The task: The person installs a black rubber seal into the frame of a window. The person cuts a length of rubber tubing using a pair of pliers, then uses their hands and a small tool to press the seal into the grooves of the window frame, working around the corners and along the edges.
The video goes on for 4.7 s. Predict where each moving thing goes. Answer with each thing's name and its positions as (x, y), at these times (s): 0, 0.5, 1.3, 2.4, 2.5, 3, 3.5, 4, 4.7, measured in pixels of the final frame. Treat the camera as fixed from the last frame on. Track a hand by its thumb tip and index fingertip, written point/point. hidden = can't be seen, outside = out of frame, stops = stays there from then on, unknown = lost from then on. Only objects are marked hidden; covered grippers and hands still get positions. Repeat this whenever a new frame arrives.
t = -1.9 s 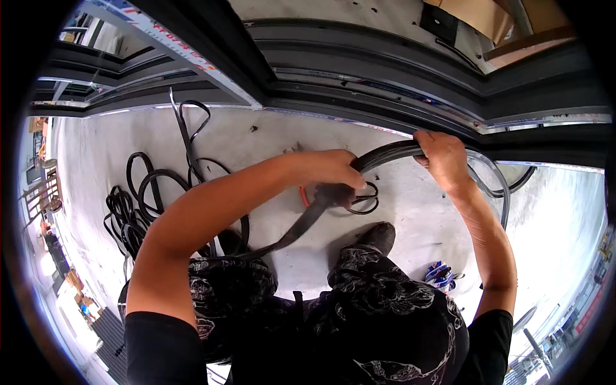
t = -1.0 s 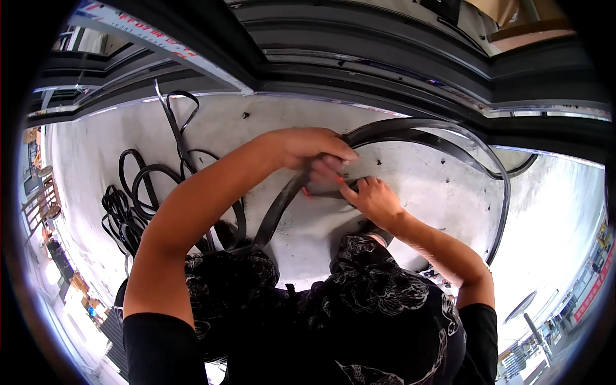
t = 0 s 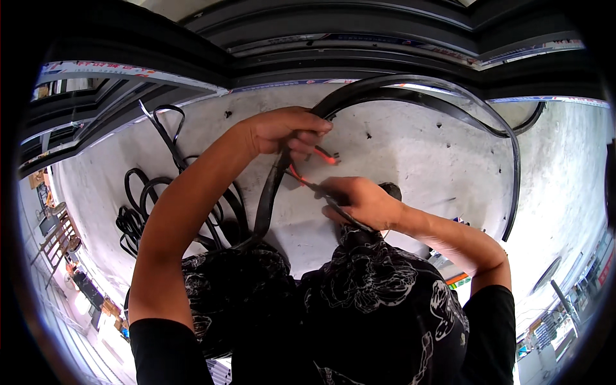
black-handled scissors: (336, 206) (335, 202) (344, 210) (348, 209) (350, 209) (353, 204) (355, 206) (407, 170) (416, 176)
long black rubber seal strip: (438, 82) (433, 79) (430, 80) (425, 79) (425, 79) (424, 77) (425, 76) (432, 84) (504, 155)
long black rubber seal strip: (462, 116) (459, 112) (448, 112) (441, 108) (441, 108) (440, 106) (441, 104) (451, 112) (501, 180)
left hand: (331, 125)/(307, 131) (335, 125)/(322, 128) (350, 136)/(338, 141) (356, 141)/(345, 145) (356, 141)/(343, 145) (357, 137)/(347, 141) (355, 133)/(343, 140) (319, 135)/(310, 123) (305, 192)/(302, 164)
right hand: (327, 213)/(322, 196) (325, 206)/(331, 199) (333, 211)/(346, 206) (341, 218)/(355, 214) (343, 218)/(357, 213) (346, 215)/(355, 205) (341, 217)/(354, 211) (415, 181)/(417, 172) (444, 155)/(444, 155)

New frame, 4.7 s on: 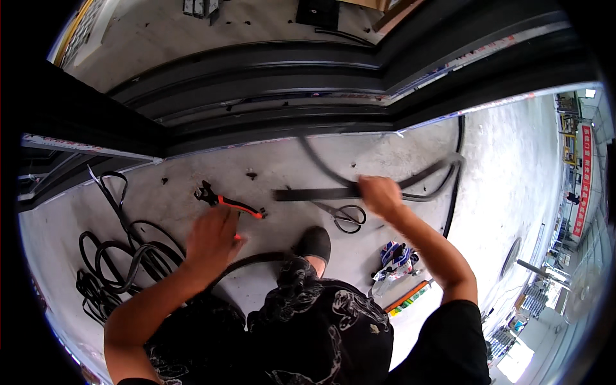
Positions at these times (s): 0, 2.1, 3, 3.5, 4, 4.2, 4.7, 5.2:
long black rubber seal strip: (424, 174) (443, 150) stops
long black rubber seal strip: (424, 197) (451, 134) stops
short black rubber seal strip: (262, 258) (208, 101) (273, 142) (274, 143) (277, 138) (280, 138) (280, 134) (313, 177)
loose coil of black rubber seal: (135, 260) (135, 260) (135, 260) (135, 260) (91, 250) (89, 253) (88, 254) (108, 251)
left hand: (239, 247)/(231, 223) (46, 183)/(34, 172) (149, 180)/(148, 175) (168, 175)/(161, 168) (164, 174)/(157, 170) (165, 172)/(158, 170) (165, 170)/(161, 168) (206, 202)/(201, 200)
right hand: (364, 189)/(364, 189) (415, 154)/(406, 148) (388, 123)/(380, 131) (392, 126)/(386, 137) (398, 124)/(391, 133) (400, 124)/(393, 132) (400, 124)/(393, 133) (371, 215)/(372, 202)

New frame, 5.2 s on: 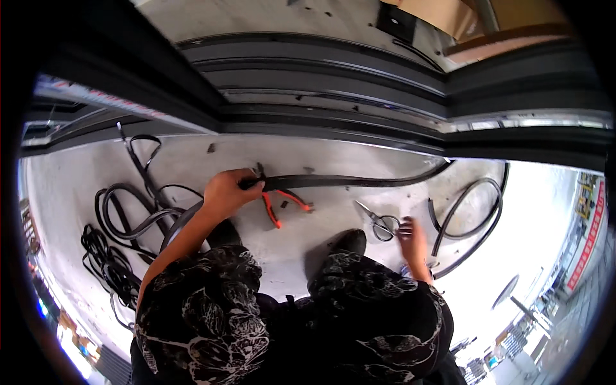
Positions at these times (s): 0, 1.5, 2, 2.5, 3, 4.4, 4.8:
black-handled scissors: (379, 221) (311, 219) (308, 217) (306, 219) (305, 216) (301, 237) (301, 237)
short black rubber seal strip: (361, 181) (378, 169) (378, 173) (370, 171) (368, 167) (367, 177) (367, 177)
short black rubber seal strip: hidden hidden hidden hidden hidden (337, 161) (336, 113)
left hand: (262, 185)/(254, 181) (291, 187)/(282, 182) (290, 191)/(282, 188) (287, 195)/(282, 192) (285, 193)/(282, 193) (184, 255)/(179, 245) (112, 150)/(110, 131)
right hand: (405, 229)/(409, 217) (302, 222)/(299, 203) (299, 220)/(299, 203) (298, 224)/(297, 221) (297, 221)/(296, 204) (420, 117)/(416, 126) (435, 149)/(425, 157)

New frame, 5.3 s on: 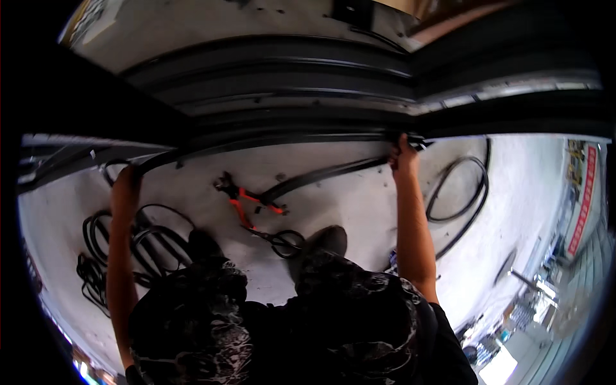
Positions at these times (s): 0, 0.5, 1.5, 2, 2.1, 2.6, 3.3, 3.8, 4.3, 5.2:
black-handled scissors: (278, 241) (278, 241) (278, 241) (278, 241) (278, 241) (275, 239) (263, 212) (248, 199) (251, 206) (303, 217)
short black rubber seal strip: (279, 138) (299, 133) (301, 130) (300, 121) (304, 95) (319, 79) (320, 78) (318, 81) (320, 83) (326, 92)
loose coil of black rubber seal: (144, 245) (111, 234) (110, 238) (113, 238) (113, 242) (117, 241) (117, 240) (114, 240) (115, 239) (140, 232)
left hand: (138, 176)/(135, 169) (181, 158)/(169, 155) (182, 156)/(169, 157) (177, 174)/(167, 179) (183, 175)/(178, 182) (209, 169)/(202, 181) (212, 174)/(206, 185) (213, 179)/(208, 188) (216, 185)/(208, 193) (127, 213)/(120, 206)
right hand: (404, 132)/(398, 145) (412, 134)/(407, 147) (412, 134)/(405, 146) (424, 120)/(417, 120) (370, 144)/(365, 141) (286, 242)/(277, 227) (245, 219)/(249, 199) (231, 205)/(237, 191) (234, 212)/(246, 203) (311, 224)/(304, 210)

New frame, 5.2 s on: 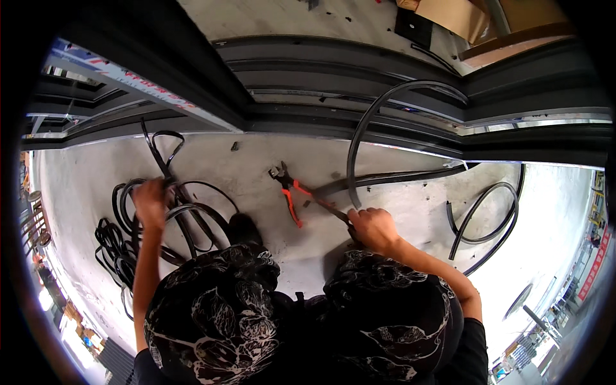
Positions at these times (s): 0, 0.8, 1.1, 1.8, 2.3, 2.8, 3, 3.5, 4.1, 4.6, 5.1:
black-handled scissors: (345, 218) (362, 218) (368, 218) (368, 218) (368, 218) (368, 218) (368, 218) hidden hidden hidden hidden
long black rubber seal strip: (495, 186) (495, 186) (495, 186) (495, 186) (365, 134) (310, 98) (310, 13) hidden hidden hidden hidden
short black rubber seal strip: (380, 101) (401, 172) (427, 214) (403, 211) (403, 211) (403, 211) (403, 211) hidden hidden hidden hidden
loose coil of black rubber seal: (173, 212) (140, 208) stops
left hand: (165, 191)/(158, 182) (275, 213)/(282, 190) (275, 216)/(280, 201) (298, 189)/(305, 170) (369, 171)/(376, 139) (289, 14)/outside unknown
right hand: (353, 225)/(348, 211) (303, 197)/(317, 185) (316, 218)/(334, 212) (462, 226)/(462, 215) (408, 165)/(413, 167) (338, 117)/(334, 108) unknown

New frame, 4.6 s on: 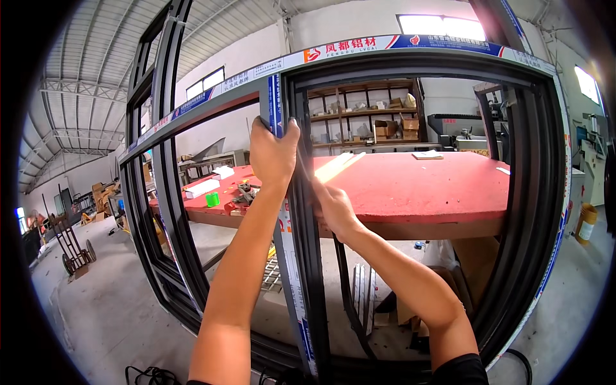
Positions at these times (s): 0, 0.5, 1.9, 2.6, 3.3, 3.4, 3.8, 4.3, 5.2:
long black rubber seal strip: (340, 250) (336, 249) (323, 252) (327, 250) (360, 278) (364, 279) (359, 275) (365, 277) (363, 286)
left hand: (294, 121)/(274, 127) (291, 120)/(269, 129) (292, 94)/(266, 104) (278, 100)/(247, 106) (265, 115)/(236, 128) (265, 113)/(236, 128) (270, 127)/(240, 141) (265, 146)/(237, 161) (269, 178)/(246, 194)
right hand: (314, 176)/(312, 204) (311, 174)/(309, 203) (306, 194)/(310, 202) (311, 324)/(303, 319) (326, 371)/(320, 364) (328, 374)/(323, 367) (331, 371)/(330, 360) stops

